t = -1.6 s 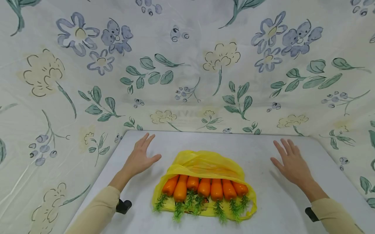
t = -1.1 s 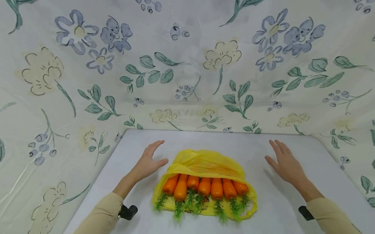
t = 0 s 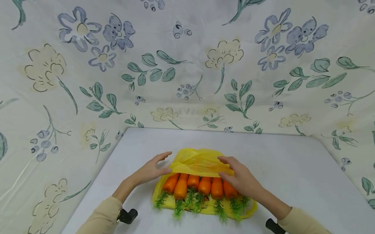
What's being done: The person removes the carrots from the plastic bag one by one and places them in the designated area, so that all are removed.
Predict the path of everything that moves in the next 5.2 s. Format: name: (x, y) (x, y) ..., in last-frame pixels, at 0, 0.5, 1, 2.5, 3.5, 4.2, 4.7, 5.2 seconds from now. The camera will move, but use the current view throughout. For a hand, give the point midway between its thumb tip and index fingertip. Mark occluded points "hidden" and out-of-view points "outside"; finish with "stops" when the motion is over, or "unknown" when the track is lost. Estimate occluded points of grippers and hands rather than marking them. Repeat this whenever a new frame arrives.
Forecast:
right hand: (208, 164) (187, 177) (173, 186) (158, 187) (158, 186) (161, 187) (165, 190) (167, 192)

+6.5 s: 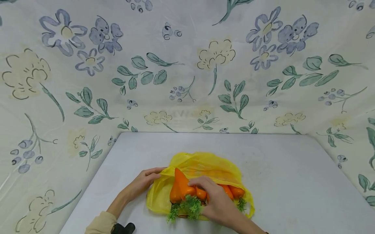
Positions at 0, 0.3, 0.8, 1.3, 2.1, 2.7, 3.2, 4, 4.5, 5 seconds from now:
orange carrot with green top: (183, 185) (194, 178) (206, 169) (227, 162) (244, 158) (251, 158) (252, 159) (248, 162) (246, 164) (245, 165)
right hand: (180, 194) (194, 186) (201, 174) (218, 164) (236, 160) (244, 160) (246, 163) (241, 167) (239, 170) (236, 173)

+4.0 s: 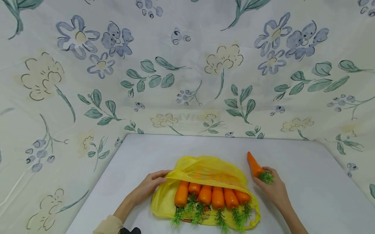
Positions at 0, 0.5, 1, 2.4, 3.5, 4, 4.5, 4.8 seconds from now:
right hand: (247, 171) (245, 174) (242, 177) (244, 171) (224, 168) (213, 171) (202, 175) (195, 177)

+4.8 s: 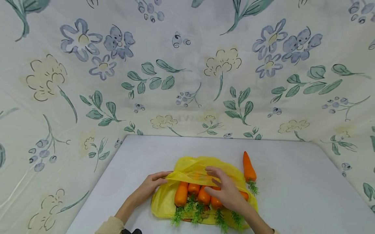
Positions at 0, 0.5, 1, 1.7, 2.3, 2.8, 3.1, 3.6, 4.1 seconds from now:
right hand: (195, 176) (183, 187) (179, 188) (173, 191) (170, 193) (170, 195) stops

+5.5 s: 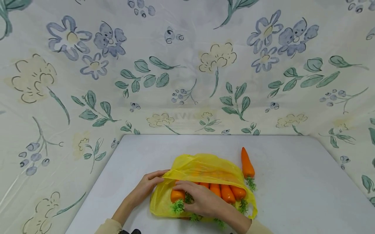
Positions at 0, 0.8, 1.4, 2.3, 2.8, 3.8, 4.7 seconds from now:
orange carrot with green top: (178, 193) (181, 192) (182, 193) (202, 171) (227, 161) (262, 164) (261, 170)
right hand: (168, 195) (173, 195) (175, 195) (196, 174) (219, 166) (253, 170) (252, 179)

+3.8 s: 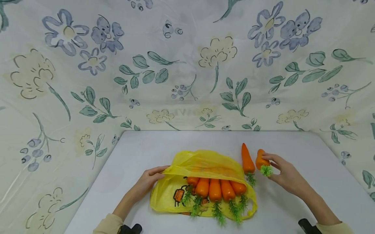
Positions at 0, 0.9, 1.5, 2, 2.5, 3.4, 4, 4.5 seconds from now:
yellow plastic bag: (203, 179) (203, 179) (203, 179) (203, 179) (203, 180) (195, 175) (190, 173) (191, 174)
orange carrot with green top: (202, 188) (202, 188) (202, 188) (202, 188) (203, 187) (194, 181) (190, 178) (190, 178)
left hand: (159, 169) (159, 169) (160, 169) (160, 161) (169, 157) (155, 155) (153, 153) (155, 156)
right hand: (253, 166) (252, 175) (250, 168) (252, 166) (257, 165) (256, 163) (242, 160) (213, 163)

